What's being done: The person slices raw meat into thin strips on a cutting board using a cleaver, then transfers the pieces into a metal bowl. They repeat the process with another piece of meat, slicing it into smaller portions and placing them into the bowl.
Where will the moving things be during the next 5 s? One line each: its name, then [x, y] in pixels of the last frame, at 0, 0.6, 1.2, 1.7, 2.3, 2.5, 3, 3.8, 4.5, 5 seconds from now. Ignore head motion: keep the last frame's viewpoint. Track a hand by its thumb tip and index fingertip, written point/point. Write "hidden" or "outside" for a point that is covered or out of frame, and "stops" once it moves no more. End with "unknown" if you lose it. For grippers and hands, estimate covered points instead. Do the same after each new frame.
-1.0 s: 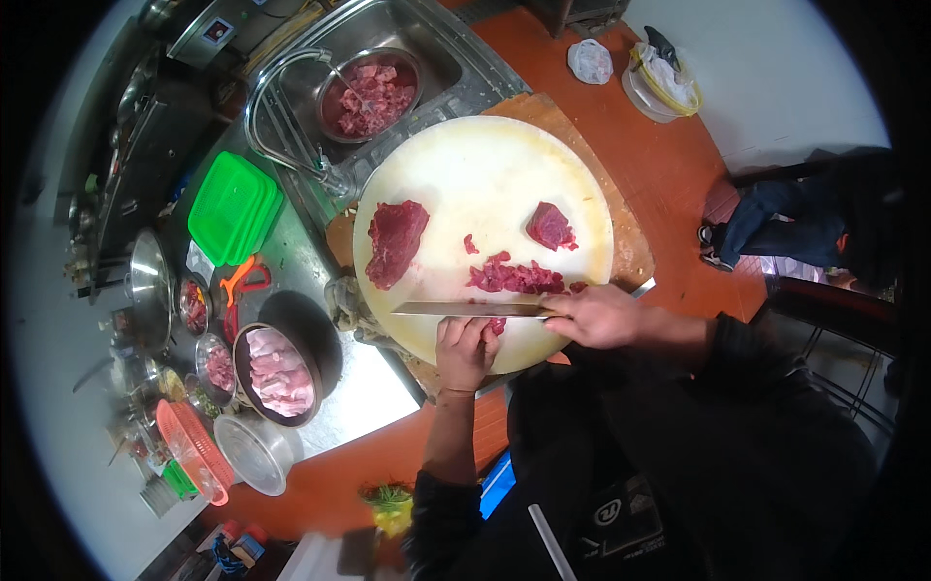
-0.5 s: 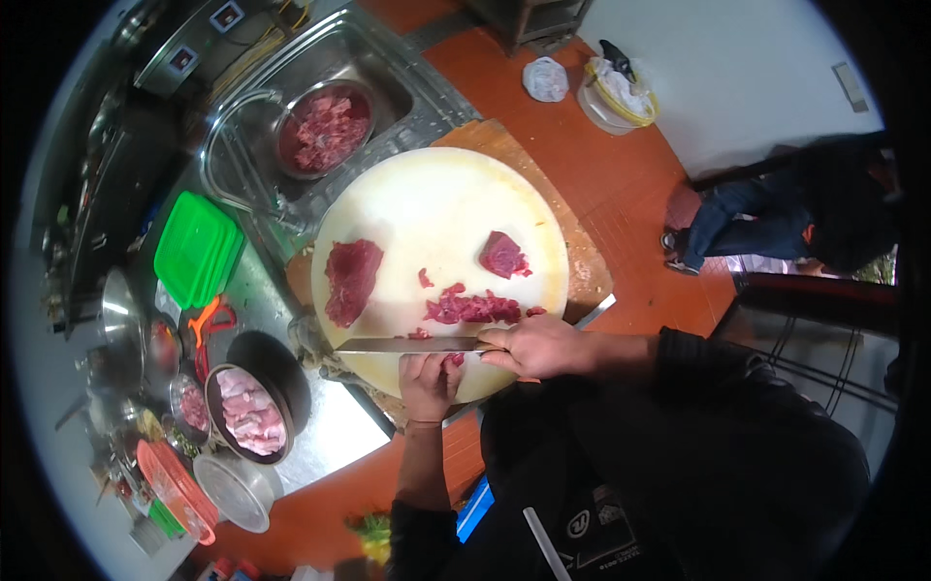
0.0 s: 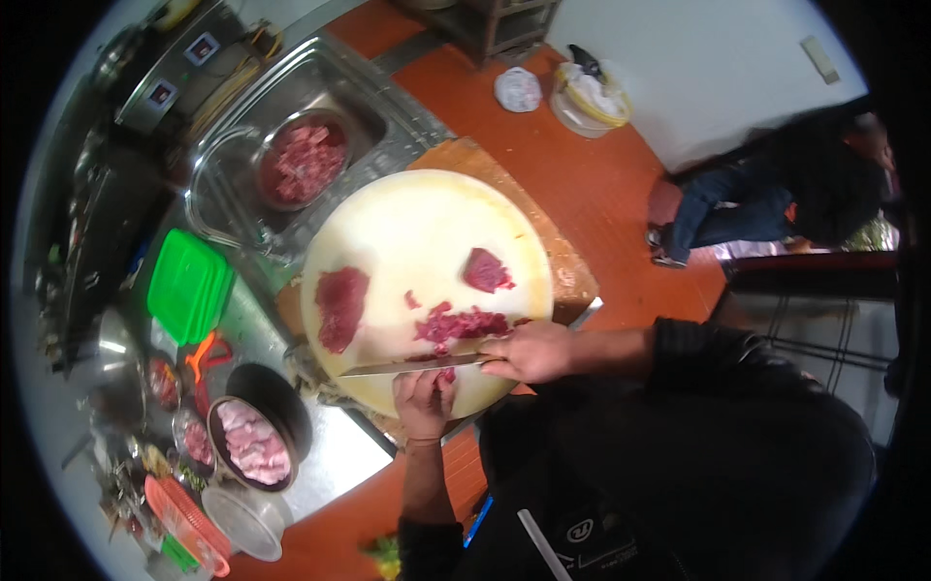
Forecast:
steel cleaver: [422, 366] [420, 365] [467, 363] [457, 351] [454, 352] [433, 366] [456, 353] [464, 362] [457, 355] [396, 380]
right hand: [490, 371]/[492, 360] [489, 369]/[487, 355] [537, 367]/[533, 352] [535, 360]/[532, 347] [535, 361]/[531, 349] [502, 373]/[505, 363] [536, 364]/[532, 351] [533, 367]/[526, 354] [543, 366]/[538, 352] [467, 391]/[465, 369]

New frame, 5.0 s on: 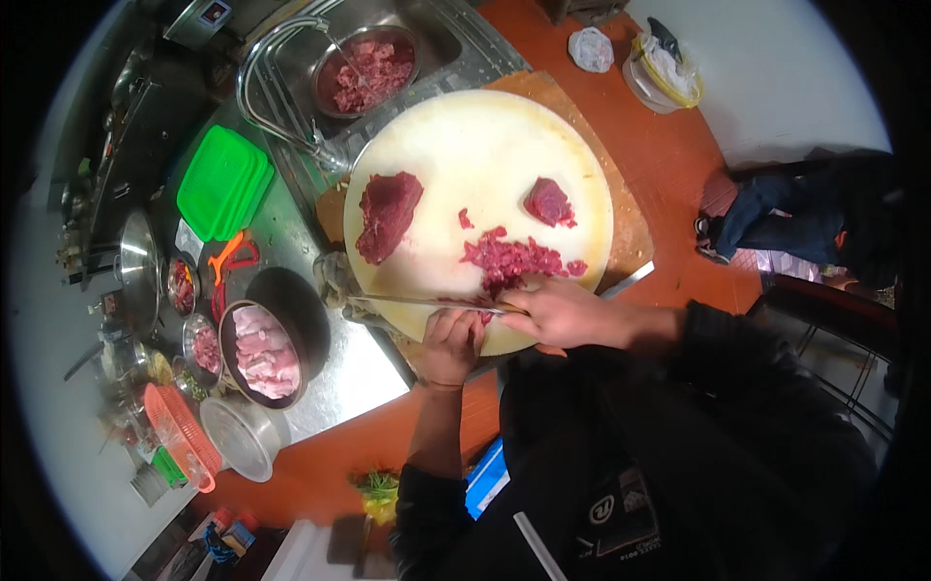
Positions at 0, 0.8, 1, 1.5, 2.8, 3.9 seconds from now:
steel cleaver: [432, 304] [446, 307] [489, 291] [495, 314] [488, 311] [474, 321]
left hand: [477, 323]/[475, 315] [478, 323]/[475, 315] [476, 324]/[474, 314] [475, 329]/[472, 320] [459, 340]/[468, 328] [460, 338]/[466, 331]
right hand: [507, 327]/[507, 305] [520, 322]/[517, 305] [573, 317]/[569, 307] [569, 332]/[567, 316] [577, 330]/[574, 314] [550, 336]/[554, 330]

